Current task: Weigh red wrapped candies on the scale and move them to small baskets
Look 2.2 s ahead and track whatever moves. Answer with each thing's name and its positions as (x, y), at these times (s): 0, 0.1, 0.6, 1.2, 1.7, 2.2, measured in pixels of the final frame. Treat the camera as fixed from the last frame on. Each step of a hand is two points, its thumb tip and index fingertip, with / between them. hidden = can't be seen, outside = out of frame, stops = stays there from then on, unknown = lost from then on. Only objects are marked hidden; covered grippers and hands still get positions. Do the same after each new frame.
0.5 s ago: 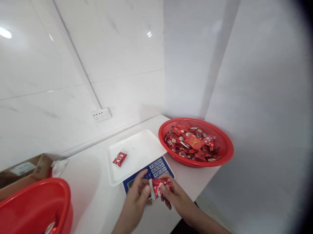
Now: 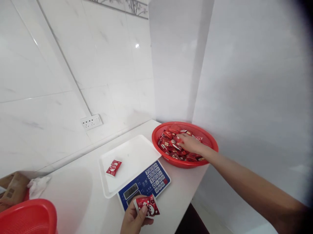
bunch of red and white candy packets: (148, 207) (148, 208) (144, 203) (131, 219) (134, 219) (138, 214)
large square red and gold packet: (182, 142) (181, 142) (165, 143) (135, 194) (138, 196) (141, 189)
left hand: (146, 204)/(145, 199) (146, 206)/(147, 200) (144, 200)/(143, 197) (123, 199)/(135, 203) (126, 198)/(137, 207) (131, 198)/(141, 203)
right hand: (177, 143)/(175, 137) (179, 143)/(178, 137) (168, 141)/(166, 137) (140, 187)/(141, 184) (144, 185)/(145, 191) (145, 185)/(142, 187)

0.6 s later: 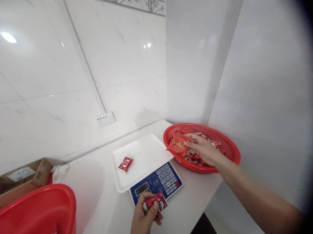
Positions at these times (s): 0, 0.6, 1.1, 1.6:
bunch of red and white candy packets: (156, 202) (144, 215) (147, 216) (151, 212)
large square red and gold packet: (179, 144) (148, 192) (151, 194) (155, 188)
left hand: (157, 199)/(155, 196) (137, 194)/(148, 201) (139, 194)/(149, 205) (145, 195)/(154, 202)
right hand: (183, 141)/(181, 137) (154, 185)/(154, 183) (158, 184)/(158, 190) (160, 185)/(156, 186)

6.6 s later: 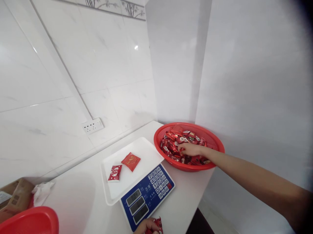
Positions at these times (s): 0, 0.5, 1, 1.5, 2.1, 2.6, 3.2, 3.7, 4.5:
bunch of red and white candy packets: hidden hidden (155, 222) outside outside outside outside outside outside
dark red candy with white label: hidden hidden (153, 156) (127, 185) stops
small orange-red candy: hidden (180, 139) (153, 145) (137, 153) (132, 174) (123, 175) stops
small orange-red candy: hidden hidden hidden (143, 158) (139, 164) (132, 170) (139, 173) stops
right hand: (177, 152)/(178, 153) (179, 139)/(180, 137) (154, 144)/(155, 142) (137, 153)/(139, 152) (135, 167)/(128, 164) (129, 173)/(122, 170) (145, 176)/(139, 173) outside outside

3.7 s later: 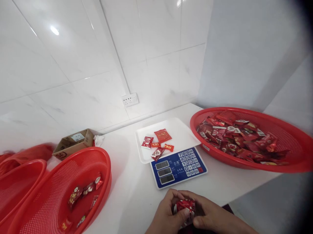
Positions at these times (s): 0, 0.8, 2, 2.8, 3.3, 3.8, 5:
bunch of red and white candy packets: (184, 208) (189, 202) (197, 201) (190, 192) (190, 192) (190, 191) (189, 204)
red and white candy packet: (147, 142) (147, 142) (173, 178) hidden hidden hidden hidden
dark red candy with white label: (157, 153) (157, 153) (157, 153) (161, 149) (159, 148) hidden (151, 144)
small orange-red candy: (155, 145) (155, 145) (155, 145) (155, 145) (155, 138) hidden (150, 138)
left hand: (191, 210)/(184, 202) (151, 157)/(154, 153) (169, 192)/(173, 182) (161, 154)/(163, 154) (160, 149)/(158, 145) (167, 144)/(161, 128) (182, 193)/(184, 190)
right hand: (197, 223)/(173, 197) (195, 209)/(175, 195) (204, 205)/(184, 199) (199, 196)/(181, 188) unknown

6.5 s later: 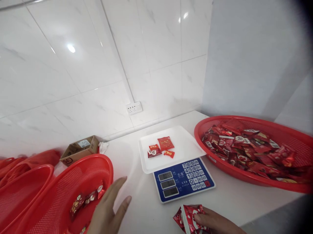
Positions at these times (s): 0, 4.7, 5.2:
bunch of red and white candy packets: (191, 219) (189, 209) (188, 210)
right hand: (193, 216)/(182, 216) (195, 213)/(180, 205) (194, 212)/(179, 203)

